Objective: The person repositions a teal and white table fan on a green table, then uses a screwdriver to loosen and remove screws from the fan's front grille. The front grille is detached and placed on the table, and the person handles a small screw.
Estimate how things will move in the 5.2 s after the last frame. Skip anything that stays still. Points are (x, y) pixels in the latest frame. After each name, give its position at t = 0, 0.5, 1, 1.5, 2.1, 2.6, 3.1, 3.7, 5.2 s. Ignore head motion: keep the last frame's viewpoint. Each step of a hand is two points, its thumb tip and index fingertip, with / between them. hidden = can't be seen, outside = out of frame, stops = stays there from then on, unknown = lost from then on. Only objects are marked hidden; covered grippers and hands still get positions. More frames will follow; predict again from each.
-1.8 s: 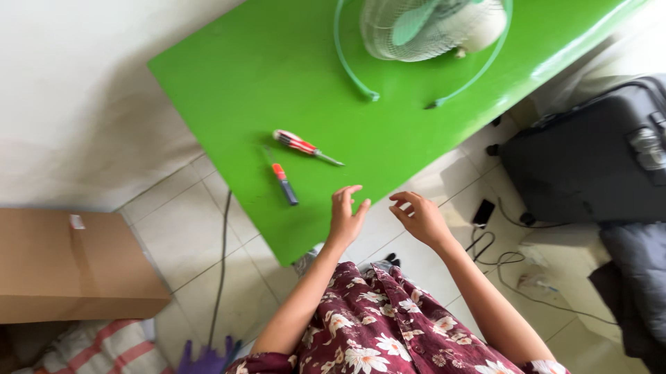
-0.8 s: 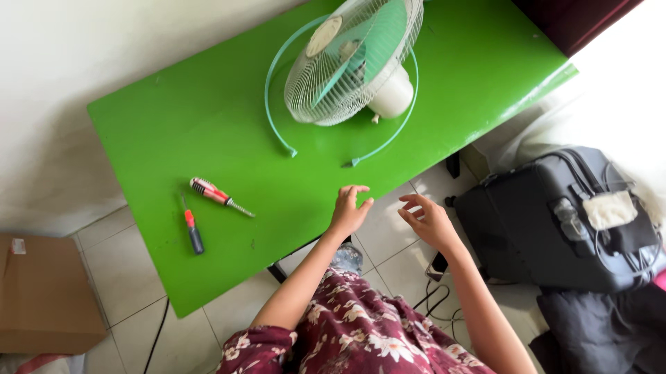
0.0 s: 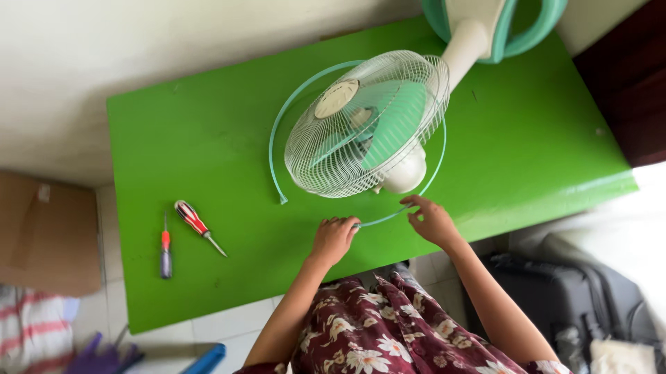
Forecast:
teal plastic grille rim ring: (335, 68) (350, 54) (343, 80) (302, 109) (295, 111) (297, 100) (305, 82) (308, 74) (233, 77)
small dark screw: (362, 215) (412, 199) (403, 167) (380, 157) (367, 168) (385, 164) (424, 181) (434, 201) (123, 370)
left hand: (356, 229)/(356, 225) (426, 201)/(423, 179) (403, 173)/(403, 149) (372, 159)/(372, 124) (360, 159)/(366, 126) (386, 170)/(391, 153) (423, 189)/(413, 182) (413, 204)/(400, 195) outside/(133, 363)
right hand: (408, 216)/(403, 200) (467, 142)/(465, 128) (457, 117)/(459, 83) (404, 162)/(400, 137) (368, 176)/(365, 157) (392, 172)/(397, 165) (423, 188)/(433, 185) (436, 200)/(441, 195) (146, 356)/(143, 349)

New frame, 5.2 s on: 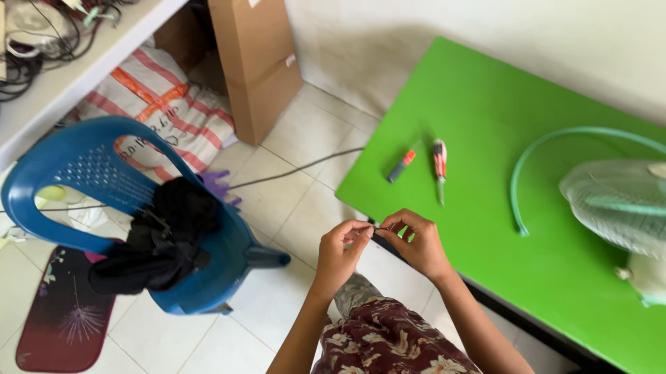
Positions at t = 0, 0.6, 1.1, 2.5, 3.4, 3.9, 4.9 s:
small dark screw: (379, 228) (348, 113) (326, 75) (426, 99) (434, 98) stops
left hand: (371, 231)/(372, 228) (345, 133)/(346, 142) (330, 101)/(328, 106) (412, 121)/(410, 122) (405, 132)/(402, 137) (382, 164)/(382, 172) (414, 273)/(425, 280)
right hand: (382, 232)/(385, 226) (360, 140)/(363, 134) (331, 117)/(335, 118) (404, 125)/(404, 129) (389, 137)/(392, 144) (371, 175)/(375, 182) (408, 302)/(411, 305)

